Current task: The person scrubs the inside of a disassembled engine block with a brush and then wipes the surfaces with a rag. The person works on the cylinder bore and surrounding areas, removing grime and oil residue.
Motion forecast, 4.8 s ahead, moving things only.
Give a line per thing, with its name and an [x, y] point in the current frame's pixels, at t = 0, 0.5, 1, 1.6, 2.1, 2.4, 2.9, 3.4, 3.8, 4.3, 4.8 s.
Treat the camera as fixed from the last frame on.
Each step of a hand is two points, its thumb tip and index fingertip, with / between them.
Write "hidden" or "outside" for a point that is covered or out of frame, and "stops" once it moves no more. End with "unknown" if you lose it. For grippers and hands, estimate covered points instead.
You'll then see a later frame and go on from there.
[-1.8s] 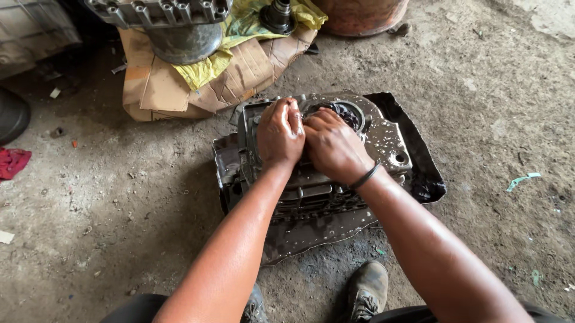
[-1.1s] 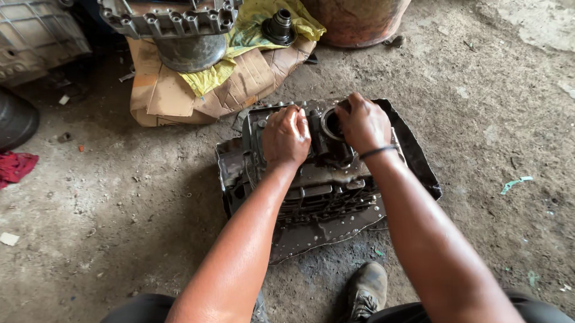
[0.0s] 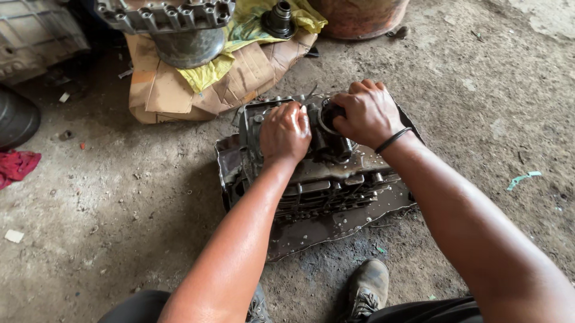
dark oily rag: [334, 113] [338, 106] [333, 122] [414, 102] [409, 142] [407, 160] [404, 184] [339, 107] [345, 106] [341, 126] [330, 119]
right hand: [339, 121]/[336, 102] [337, 114]/[350, 111] [344, 128]/[326, 117] [427, 106]/[423, 96] [381, 200]/[383, 199] [374, 204]/[376, 201] [398, 166]/[398, 164] [353, 111]/[349, 94] [344, 114]/[352, 101] [339, 117]/[358, 123] [326, 116]/[339, 114]

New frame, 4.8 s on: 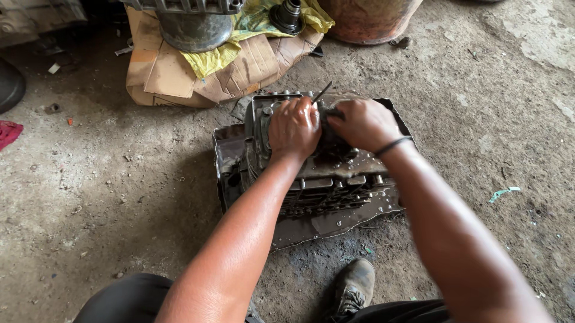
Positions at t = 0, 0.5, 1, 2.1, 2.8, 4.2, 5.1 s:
dark oily rag: [332, 122] [339, 102] [336, 123] [335, 111] [353, 117] [388, 184] [366, 202]
thin dark metal tool: [321, 93] [321, 95] [322, 95] [321, 93] [320, 91] [316, 102] [317, 105]
right hand: [330, 118]/[342, 118] [336, 103]/[351, 104] [342, 128]/[335, 113] [332, 109]/[345, 107] [346, 105]/[370, 108] [390, 171]/[392, 179] [363, 204]/[361, 202]

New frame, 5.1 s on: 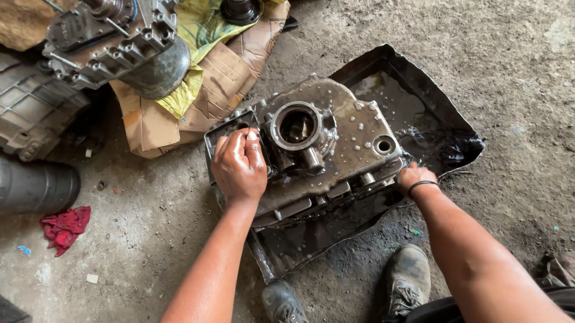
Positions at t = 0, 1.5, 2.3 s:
dark oily rag: [406, 170] [271, 128] [280, 167]
left hand: [252, 131]/[255, 134] [247, 128]/[255, 126] [242, 127]/[246, 123]
right hand: [403, 175]/[402, 170] [275, 114]/[270, 109] [283, 179]/[276, 167]

